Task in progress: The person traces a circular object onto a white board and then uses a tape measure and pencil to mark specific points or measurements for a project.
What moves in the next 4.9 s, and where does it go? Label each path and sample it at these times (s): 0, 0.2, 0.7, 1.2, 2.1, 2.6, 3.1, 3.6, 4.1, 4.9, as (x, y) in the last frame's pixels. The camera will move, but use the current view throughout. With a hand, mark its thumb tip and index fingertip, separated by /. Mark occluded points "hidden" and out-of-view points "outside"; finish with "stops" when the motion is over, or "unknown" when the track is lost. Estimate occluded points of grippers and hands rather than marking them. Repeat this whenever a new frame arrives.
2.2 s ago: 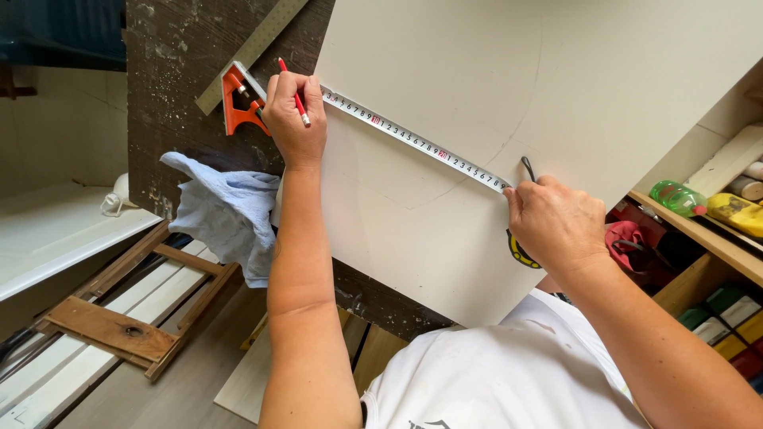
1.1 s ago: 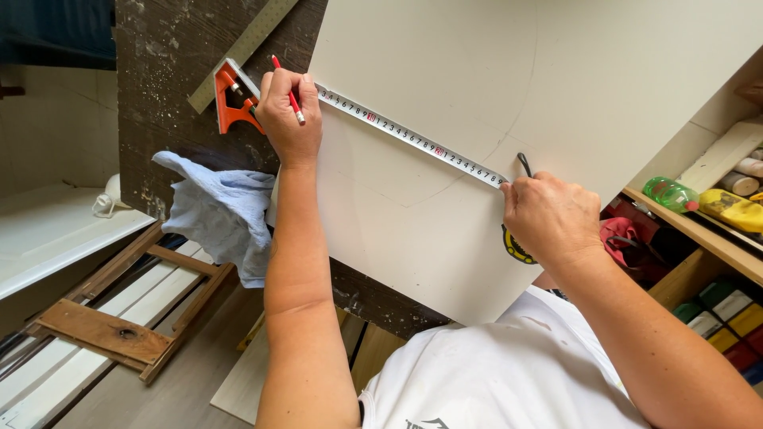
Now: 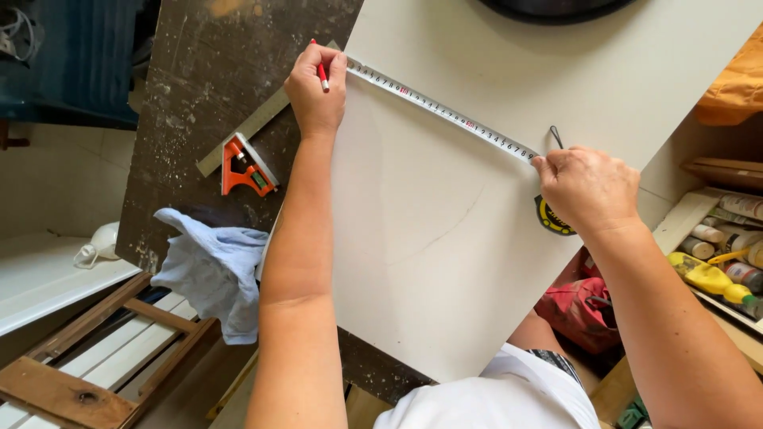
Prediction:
yellow and black tape measure: (470, 125) (470, 124) (471, 123) (470, 125) (470, 129) (419, 230) (396, 246) (401, 245) stops
red pencil: (320, 68) (323, 68) (325, 68) (325, 69) (327, 70) (289, 164) (274, 193) (277, 198) stops
left hand: (340, 55)/(341, 67) (341, 53)/(343, 62) (343, 52)/(346, 61) (343, 53)/(345, 58) (344, 57)/(343, 66) (301, 152)/(309, 162) (284, 180)/(288, 185) (287, 184)/(291, 191) stops
right hand: (540, 158)/(553, 187) (540, 159)/(548, 185) (544, 158)/(550, 191) (542, 165)/(542, 180) (537, 163)/(543, 180) (479, 275)/(504, 296) (453, 282)/(473, 304) (458, 279)/(477, 295) stops

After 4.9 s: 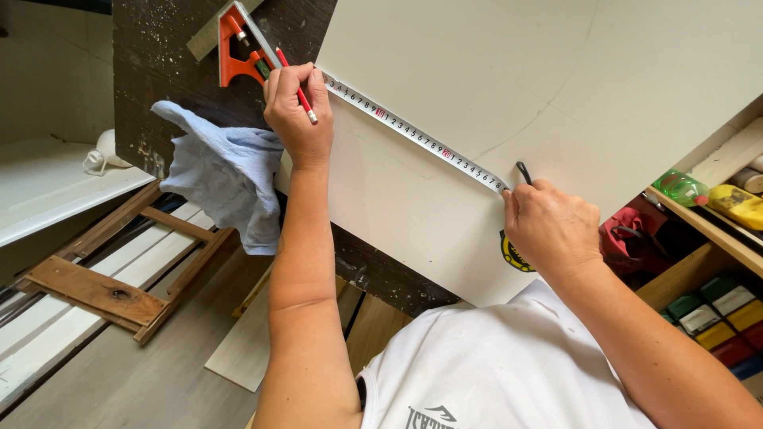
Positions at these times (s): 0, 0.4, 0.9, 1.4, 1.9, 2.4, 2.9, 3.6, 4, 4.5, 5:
yellow and black tape measure: (447, 154) (445, 154) (446, 155) (447, 155) (446, 155) (447, 154) (446, 156) (445, 154) (446, 154) (446, 154) (473, 170)
red pencil: (299, 91) (299, 91) (298, 91) (300, 91) (298, 91) (297, 88) (299, 89) (300, 91) (299, 90) (302, 94) (452, 141)
left hand: (313, 70)/(315, 71) (312, 70)/(316, 73) (313, 73)/(315, 75) (312, 72)/(316, 75) (311, 73)/(316, 74) (313, 72)/(315, 76) (315, 70)/(316, 71) (316, 68)/(315, 67) (315, 68)/(314, 66) (311, 80)/(296, 42) (463, 158)/(468, 156)

